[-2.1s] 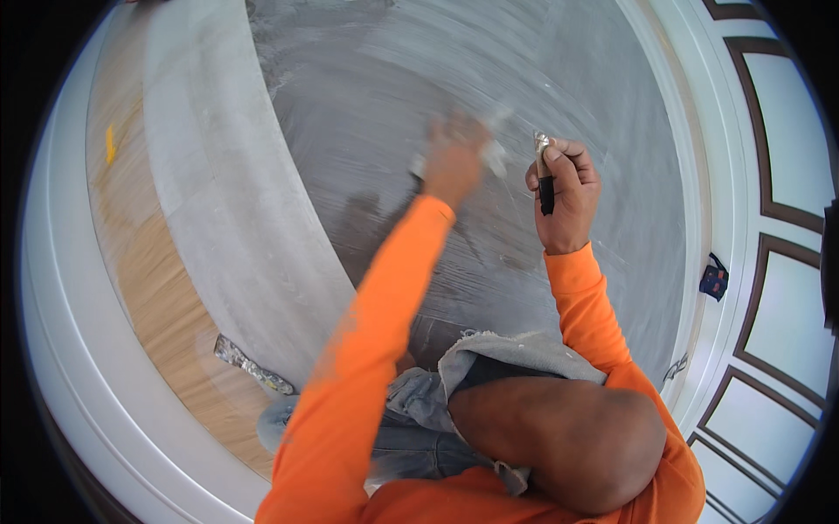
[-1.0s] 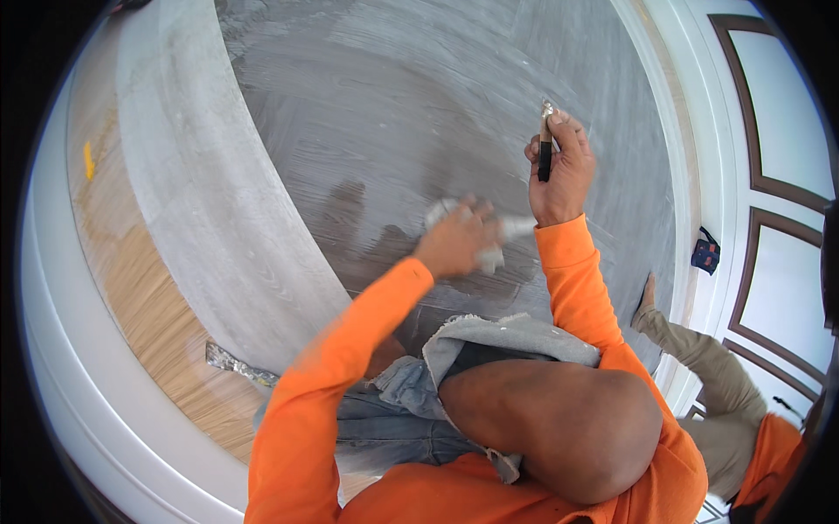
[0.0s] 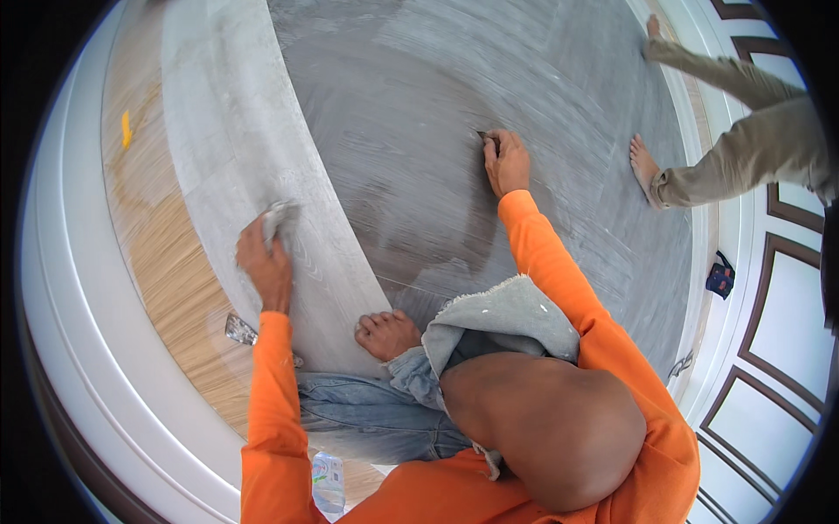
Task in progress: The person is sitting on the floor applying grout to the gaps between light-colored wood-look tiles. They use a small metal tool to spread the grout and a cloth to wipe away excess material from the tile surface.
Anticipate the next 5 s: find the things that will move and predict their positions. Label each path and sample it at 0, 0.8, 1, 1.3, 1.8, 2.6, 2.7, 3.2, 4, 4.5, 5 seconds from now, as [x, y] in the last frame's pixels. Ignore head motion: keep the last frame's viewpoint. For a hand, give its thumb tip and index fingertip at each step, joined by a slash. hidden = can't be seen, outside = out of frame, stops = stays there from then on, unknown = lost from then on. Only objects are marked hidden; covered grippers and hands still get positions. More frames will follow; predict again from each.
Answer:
crumpled gray cloth: [277, 220] [253, 253] [253, 254] [254, 252] stops
small black-handled scraper: [489, 139] [488, 144] [484, 143] [485, 143] [488, 138] [489, 138] [487, 140] [489, 138] [488, 144] [487, 146] [442, 131]
left hand: [279, 237]/[270, 214] [250, 260]/[243, 250] [251, 260]/[244, 250] [253, 259]/[244, 247] stops
right hand: [488, 141]/[490, 135] [488, 145]/[489, 138] [486, 145]/[485, 137] [486, 145]/[484, 137] [488, 142]/[486, 131] [491, 145]/[488, 134] [492, 146]/[488, 136] [492, 144]/[488, 134] [491, 149]/[488, 140] [488, 149]/[487, 140] [450, 130]/[448, 121]

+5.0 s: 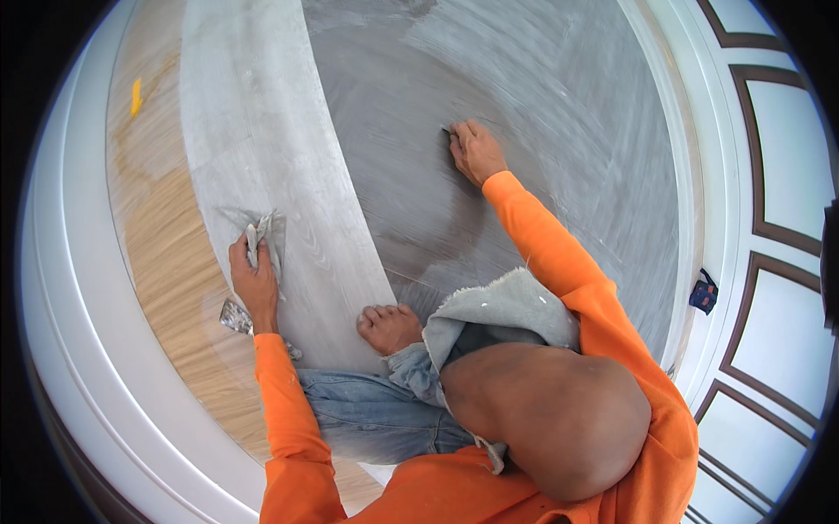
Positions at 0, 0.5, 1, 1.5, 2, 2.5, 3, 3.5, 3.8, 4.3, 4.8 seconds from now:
crumpled gray cloth: [261, 232] [264, 231] [267, 230] [294, 203] [503, 189] [388, 63] [182, 194] [492, 237] [332, 116] [171, 254] [233, 435]
small black-handled scraper: [452, 135] [454, 131] [459, 128] [473, 139] [559, 139] [583, 159] [555, 153] [523, 128] [549, 140] [473, 170] [380, 120]
left hand: [262, 240]/[252, 230] [263, 239]/[254, 231] [264, 241]/[254, 231] [316, 201]/[290, 180] [535, 210]/[541, 179] [429, 68]/[417, 38] [213, 163]/[180, 164] [529, 262]/[535, 226] [374, 119]/[351, 85] [173, 278]/[161, 262] [236, 441]/[229, 446]
right hand: [460, 135]/[458, 126] [457, 135]/[455, 125] [454, 136]/[451, 126] [467, 139]/[470, 135] [575, 126]/[575, 125] [598, 145]/[597, 144] [569, 135]/[567, 134] [538, 109]/[536, 104] [556, 119]/[552, 116] [475, 144]/[468, 142] [375, 104]/[367, 103]

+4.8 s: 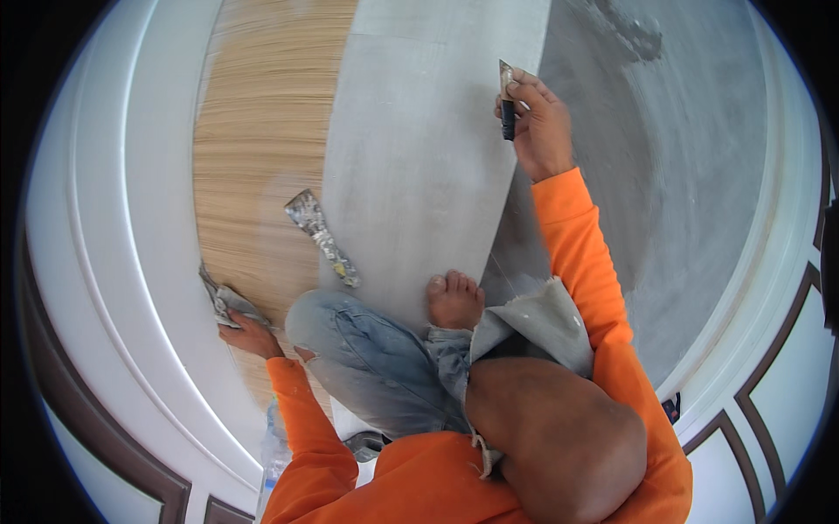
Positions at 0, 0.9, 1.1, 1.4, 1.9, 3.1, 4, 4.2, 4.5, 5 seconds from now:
small black-handled scraper: [507, 100] [460, 53] [454, 62] [457, 66] [441, 77] [444, 77] [445, 71] [443, 72] [446, 70] [434, 79]
left hand: [230, 309]/[221, 311] [247, 308]/[233, 320] stops
right hand: [511, 85]/[503, 78] [460, 67]/[456, 52] [459, 75]/[454, 59] [455, 79]/[453, 67] [440, 91]/[443, 80] [449, 90]/[448, 76] stops

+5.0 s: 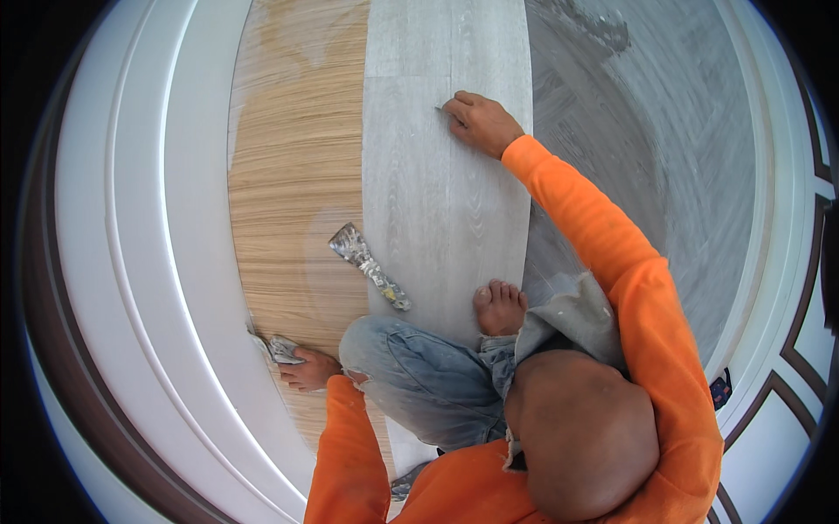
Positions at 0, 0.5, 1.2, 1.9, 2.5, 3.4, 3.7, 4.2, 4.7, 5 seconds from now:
small black-handled scraper: [443, 110] [445, 110] [448, 108] [451, 94] [447, 90] [448, 86] [441, 100] [441, 102] [440, 118] [444, 119]
right hand: [458, 118]/[451, 106] [460, 117]/[452, 105] [459, 115]/[452, 105] [464, 102]/[459, 91] [460, 100]/[453, 89] [458, 99]/[451, 91] [455, 101]/[447, 92] [456, 101]/[448, 91] [457, 122]/[450, 112] [460, 121]/[454, 111]

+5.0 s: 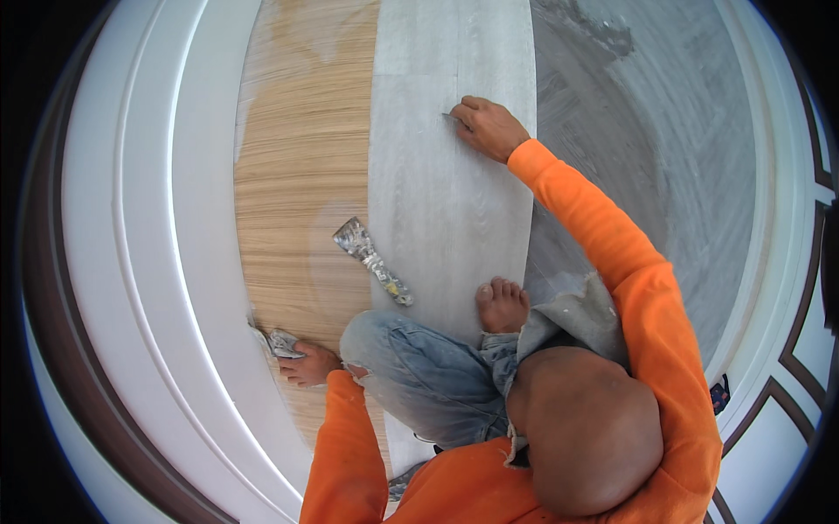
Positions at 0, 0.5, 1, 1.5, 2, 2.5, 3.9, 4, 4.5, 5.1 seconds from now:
small black-handled scraper: [451, 117] [450, 114] [459, 103] [466, 103] [473, 105] [475, 103] [476, 105] [470, 106] stops

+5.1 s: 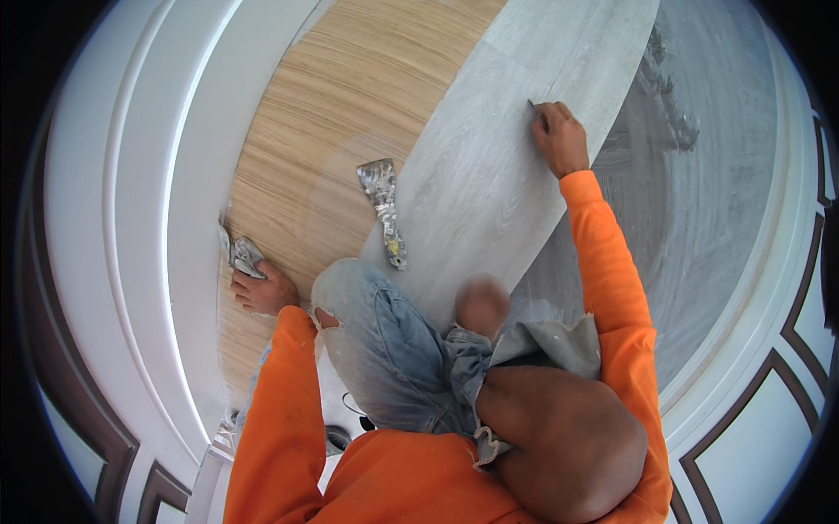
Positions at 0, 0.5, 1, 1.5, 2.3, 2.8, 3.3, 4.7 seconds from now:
small black-handled scraper: [539, 114] [539, 116] [534, 126] [530, 129] [535, 128] [539, 125] [542, 126] [505, 125]
right hand: [534, 124]/[532, 111] [531, 127]/[533, 115] [530, 137]/[531, 126] [534, 135]/[534, 123] [535, 135]/[534, 122] [538, 133]/[535, 121] [537, 135]/[535, 123] [503, 136]/[504, 124]

